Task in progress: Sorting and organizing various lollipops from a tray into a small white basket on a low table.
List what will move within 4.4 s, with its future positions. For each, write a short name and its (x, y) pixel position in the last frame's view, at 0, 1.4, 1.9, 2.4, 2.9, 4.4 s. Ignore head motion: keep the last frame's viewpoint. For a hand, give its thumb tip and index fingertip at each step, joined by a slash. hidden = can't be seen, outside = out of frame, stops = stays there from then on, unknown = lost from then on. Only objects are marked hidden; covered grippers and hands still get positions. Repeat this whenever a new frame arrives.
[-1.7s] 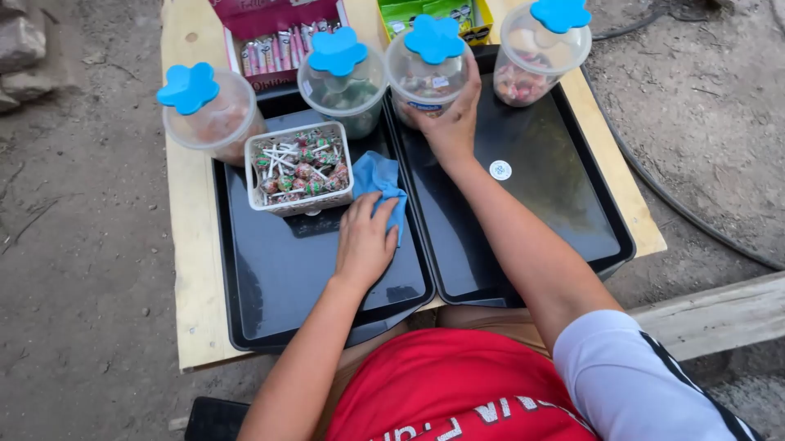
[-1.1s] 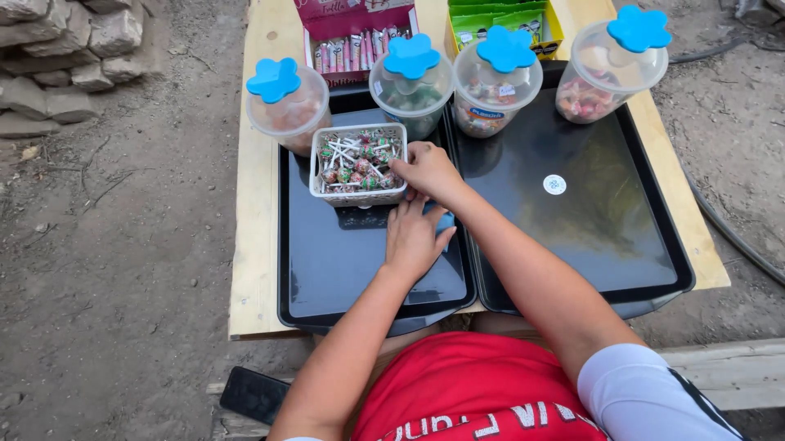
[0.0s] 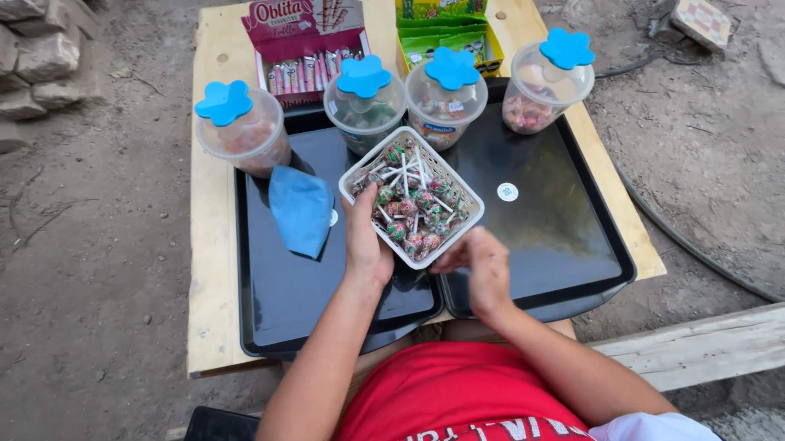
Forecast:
white perforated basket: (411, 198) (348, 202) (376, 190) (358, 193) (364, 181) (374, 257)
blue cloth: (300, 209) (300, 209) (300, 209) (300, 209) (270, 215) (397, 175)
left hand: (371, 186)/(357, 171) (321, 212)/(299, 191) (318, 216)/(300, 196) (359, 235)/(372, 213) (358, 243)/(358, 224) (370, 321)/(376, 275)
right hand: (476, 229)/(444, 258) (369, 214)/(381, 179) (375, 220)/(388, 174) (328, 267)/(321, 226) (271, 252)/(267, 247) (419, 167)/(407, 177)

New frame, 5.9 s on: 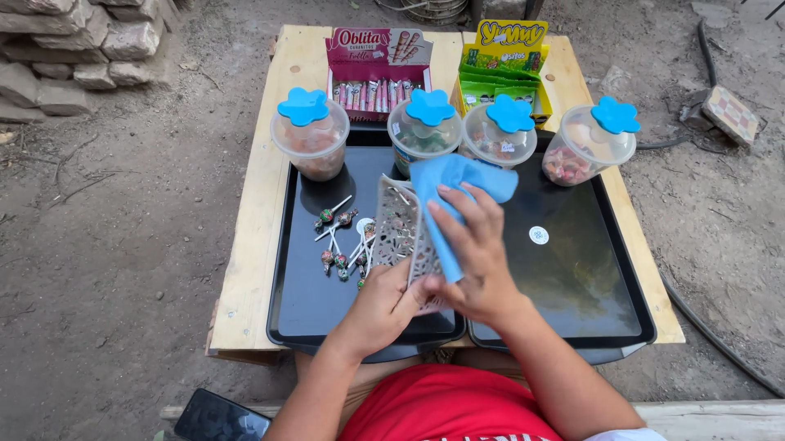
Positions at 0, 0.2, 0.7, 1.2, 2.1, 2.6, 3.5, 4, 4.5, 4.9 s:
white perforated basket: (415, 243) (440, 264) (371, 224) (386, 239) (444, 224) (429, 236) (439, 270) (458, 242) (435, 259) (449, 269)
blue cloth: (456, 190) (458, 197) (422, 183) (442, 184) (514, 270) (487, 240) (506, 290) (489, 263) (455, 314) (447, 247)
left hand: (431, 273)/(425, 291) (429, 283)/(443, 290) (360, 230)/(370, 223) (375, 241)/(388, 232) (447, 267)/(456, 263) (445, 281)/(462, 276) (368, 222)/(384, 217) (375, 248)/(376, 195) (400, 238)/(424, 237) (408, 233)/(453, 259)
right hand: (426, 294)/(432, 205) (493, 242)/(442, 208) (440, 290)/(416, 258) (421, 286)/(419, 221) (461, 231)/(460, 198) (489, 230)/(479, 200) (519, 222)/(479, 214) (472, 244)/(466, 231) (447, 317)/(464, 329) (452, 280)/(442, 275)

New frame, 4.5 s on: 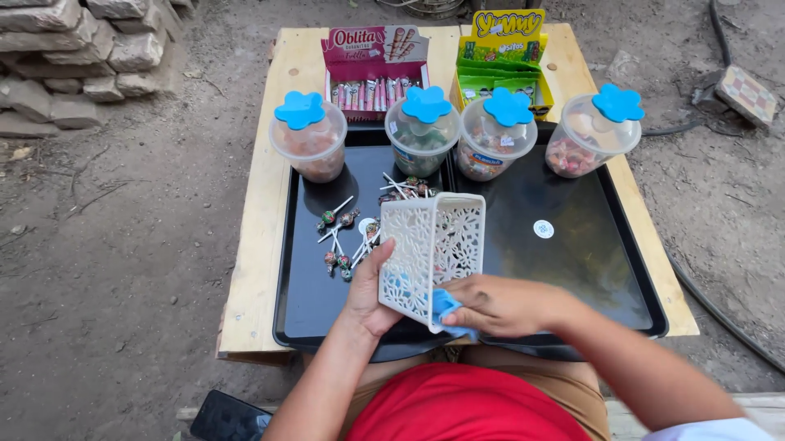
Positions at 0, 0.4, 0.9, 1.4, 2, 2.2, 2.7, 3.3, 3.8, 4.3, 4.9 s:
white perforated basket: (432, 257) (446, 266) (442, 258) (438, 258) (425, 262) (443, 264) (407, 215) (333, 245) (387, 235) (519, 248) (508, 244)
blue cloth: (449, 311) (438, 245) hidden hidden (434, 210) (452, 226) (488, 258) (365, 144) (368, 160) stops
left hand: (395, 238)/(420, 235) (403, 232)/(450, 256) (394, 235)/(428, 241) (386, 234)/(424, 242) (384, 217)/(433, 225) (398, 241)/(433, 240) (351, 210)/(391, 197) (328, 217)/(373, 202) (365, 236)/(408, 228) (453, 241)/(452, 233) (492, 230)/(488, 232)
right hand: (441, 315)/(460, 326) (444, 278)/(435, 273) (419, 298)/(423, 307) (408, 298)/(404, 291) (447, 230)/(439, 238) (443, 267)/(436, 269) (504, 278)/(492, 270) (380, 170)/(381, 177) (419, 183)/(406, 157) (538, 222)/(533, 218) (525, 196)/(510, 198)

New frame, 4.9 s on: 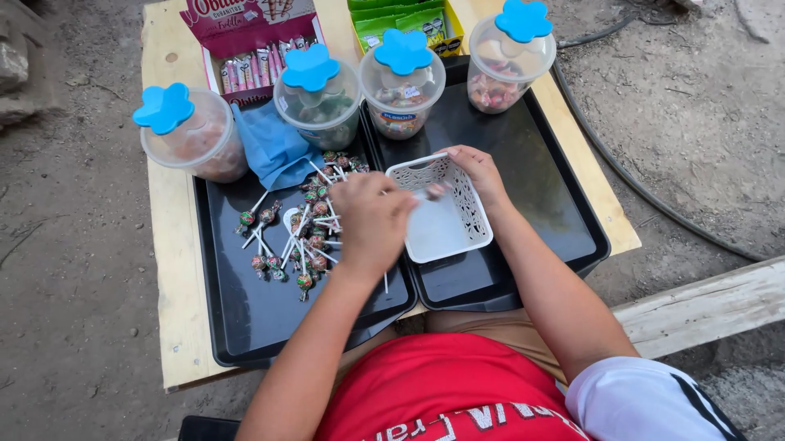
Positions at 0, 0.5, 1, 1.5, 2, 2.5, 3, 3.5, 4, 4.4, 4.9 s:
red wrapped lollipop: (435, 191) (451, 247) stops
red wrapped lollipop: hidden hidden (379, 232) (440, 240) stops
red wrapped lollipop: hidden hidden hidden hidden (368, 206) (408, 214) stops
left hand: (415, 201)/(411, 204) (390, 244)/(379, 249) (386, 210)/(375, 210) (380, 213)/(378, 208) (378, 200)/(375, 194) (361, 185)/(366, 175) (362, 185)/(364, 187) (417, 199)/(422, 186) (356, 215)/(355, 203) (432, 240)/(437, 226) (359, 207)/(367, 202)

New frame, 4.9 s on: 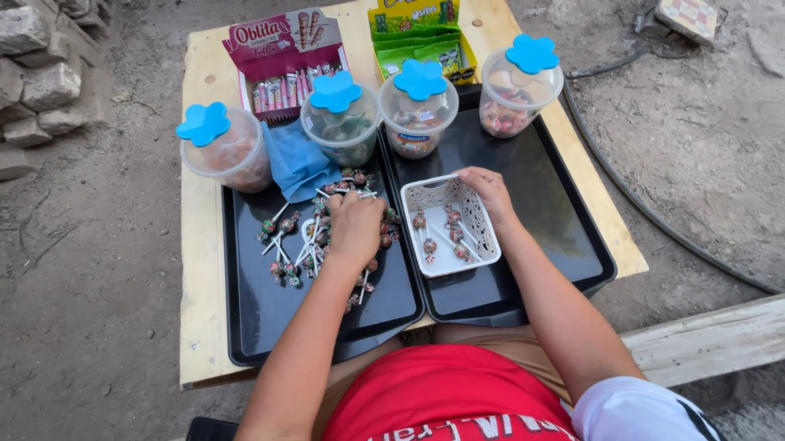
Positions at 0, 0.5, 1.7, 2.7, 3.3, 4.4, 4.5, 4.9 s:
left hand: (374, 217)/(382, 213) (386, 205)/(388, 204) (461, 225)/(453, 211) (409, 170)/(399, 162) (393, 229)/(387, 222) (459, 236)/(457, 219) (463, 239)/(462, 217) (371, 210)/(370, 202)

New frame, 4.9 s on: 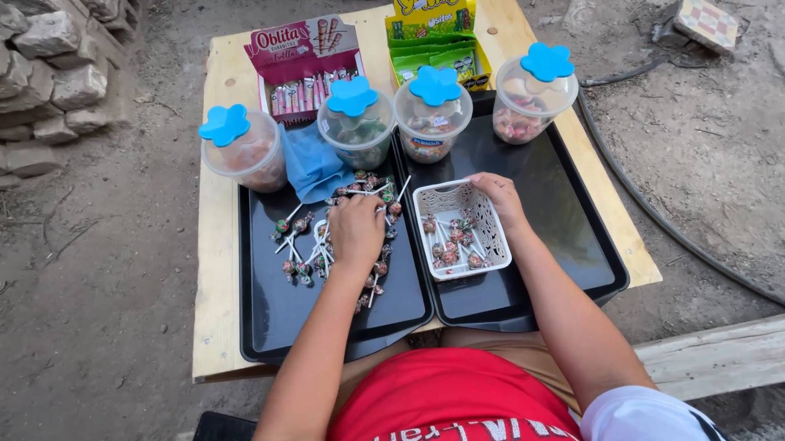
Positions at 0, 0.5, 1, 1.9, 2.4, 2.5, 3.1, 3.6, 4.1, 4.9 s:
left hand: (383, 214)/(382, 206) (447, 202)/(441, 187) (397, 210)/(399, 204) (385, 242)/(379, 232) (419, 222)/(426, 220) (384, 237)/(389, 234) (444, 223)/(429, 206) (379, 277)/(377, 265) (447, 235)/(453, 232) (396, 227)/(396, 211)

